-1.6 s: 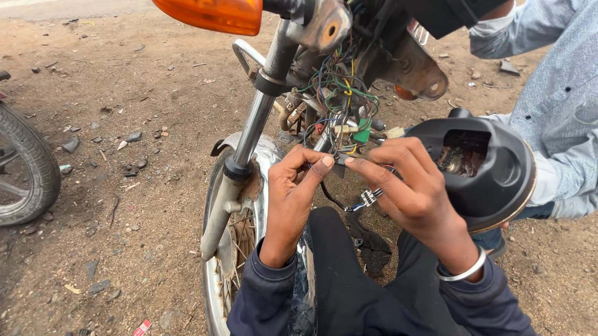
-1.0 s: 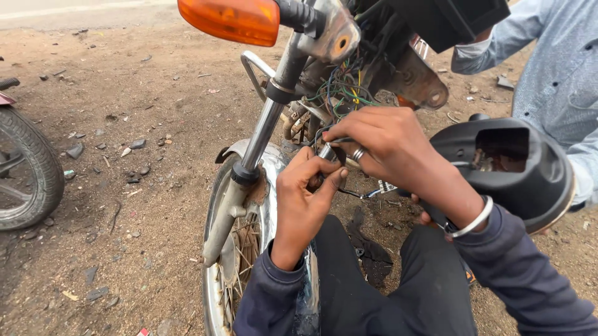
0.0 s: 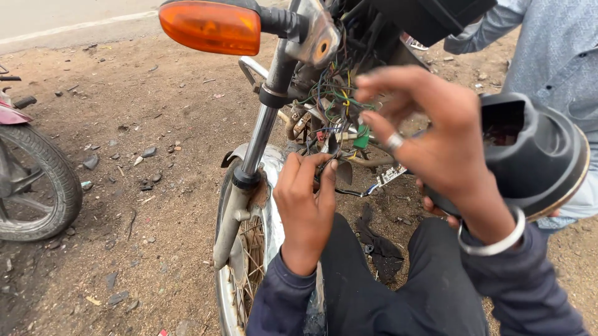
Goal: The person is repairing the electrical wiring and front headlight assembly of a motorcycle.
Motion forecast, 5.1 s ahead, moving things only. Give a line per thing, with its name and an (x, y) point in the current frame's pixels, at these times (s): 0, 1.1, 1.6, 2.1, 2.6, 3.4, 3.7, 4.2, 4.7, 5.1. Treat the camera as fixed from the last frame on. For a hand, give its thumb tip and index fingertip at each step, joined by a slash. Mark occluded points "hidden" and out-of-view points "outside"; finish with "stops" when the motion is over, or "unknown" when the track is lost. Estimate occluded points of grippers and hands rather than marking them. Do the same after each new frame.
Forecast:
thin wires with black taped joint: (334, 158) (355, 166) (365, 161) (354, 157) (345, 148) (317, 147) (316, 144) (330, 153) (337, 163) (335, 161)
left hand: (331, 163)/(326, 155) (350, 174)/(347, 172) (362, 152)/(354, 150) (350, 152)/(351, 155) (343, 154)/(344, 152) (326, 161)/(317, 156) (313, 156)/(311, 162) (325, 162)/(318, 165) (336, 169)/(326, 173) (336, 169)/(324, 171)
right hand: (360, 127)/(356, 90) (367, 169)/(366, 157) (369, 176)/(371, 165) (387, 176)/(370, 157) (364, 141)/(357, 130) (326, 143)/(316, 131) (323, 136)/(316, 128) (331, 144)/(328, 120) (344, 177)/(351, 152) (355, 157)/(345, 142)

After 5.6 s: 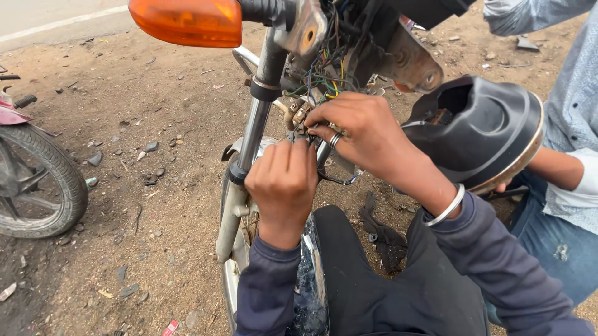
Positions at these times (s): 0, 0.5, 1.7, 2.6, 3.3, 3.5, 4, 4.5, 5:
thin wires with black taped joint: (308, 136) (316, 134) (330, 147) (311, 139) (329, 147) (332, 147) (333, 145) (325, 144) (331, 147)
left hand: (307, 146)/(300, 147) (308, 147)/(314, 134) (327, 157)/(327, 148) (307, 152)/(310, 145) (320, 150)/(317, 140) (323, 151)/(321, 142) (325, 151)/(331, 145) (318, 151)/(321, 146) (325, 154)/(334, 150)
right hand: (320, 134)/(314, 122) (313, 132)/(308, 118) (354, 152)/(342, 138) (319, 137)/(311, 123) (339, 157)/(348, 139) (336, 159)/(343, 141) (327, 158)/(315, 126) (348, 140)/(334, 139) (339, 144)/(333, 152)

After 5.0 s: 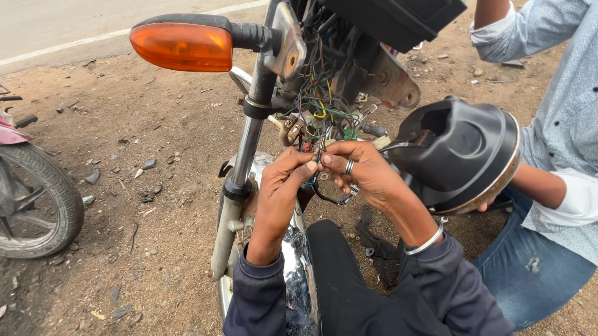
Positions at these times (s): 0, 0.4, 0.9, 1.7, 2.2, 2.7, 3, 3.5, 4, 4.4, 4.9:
thin wires with black taped joint: (319, 161) (325, 162) (331, 163) (322, 161) (322, 157) (325, 156) (328, 156) (324, 166) (326, 166) (326, 167) (334, 177)
left hand: (312, 166)/(321, 163) (316, 169)/(314, 163) (323, 176)/(321, 174) (310, 174)/(304, 170) (313, 174)/(308, 168) (314, 174)/(311, 168) (314, 173)/(312, 167) (314, 178)/(309, 172) (320, 186)/(319, 176) (322, 183)/(322, 178) (334, 183)/(318, 170)
right hand: (327, 157)/(322, 165) (332, 172)/(332, 169) (335, 163)/(341, 166) (328, 138)/(315, 126) (317, 161)/(321, 147) (334, 161)/(322, 149) (357, 159)/(331, 155) (343, 183)/(324, 166) (337, 175)/(327, 168) (324, 172)/(326, 167) (399, 176)/(384, 166)

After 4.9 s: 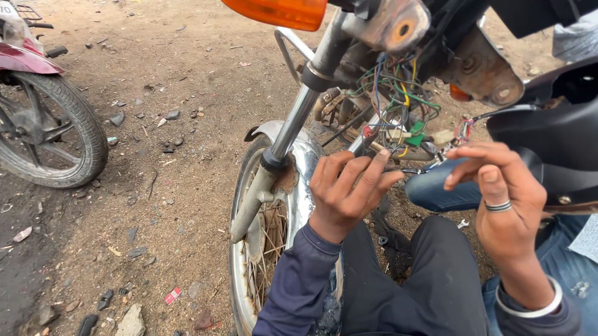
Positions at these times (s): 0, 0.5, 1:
left hand: (397, 167)/(385, 150) (350, 142)/(355, 135) (371, 136)/(378, 129)
right hand: (483, 172)/(458, 159) (460, 181)/(449, 164) (454, 245)/(445, 235)

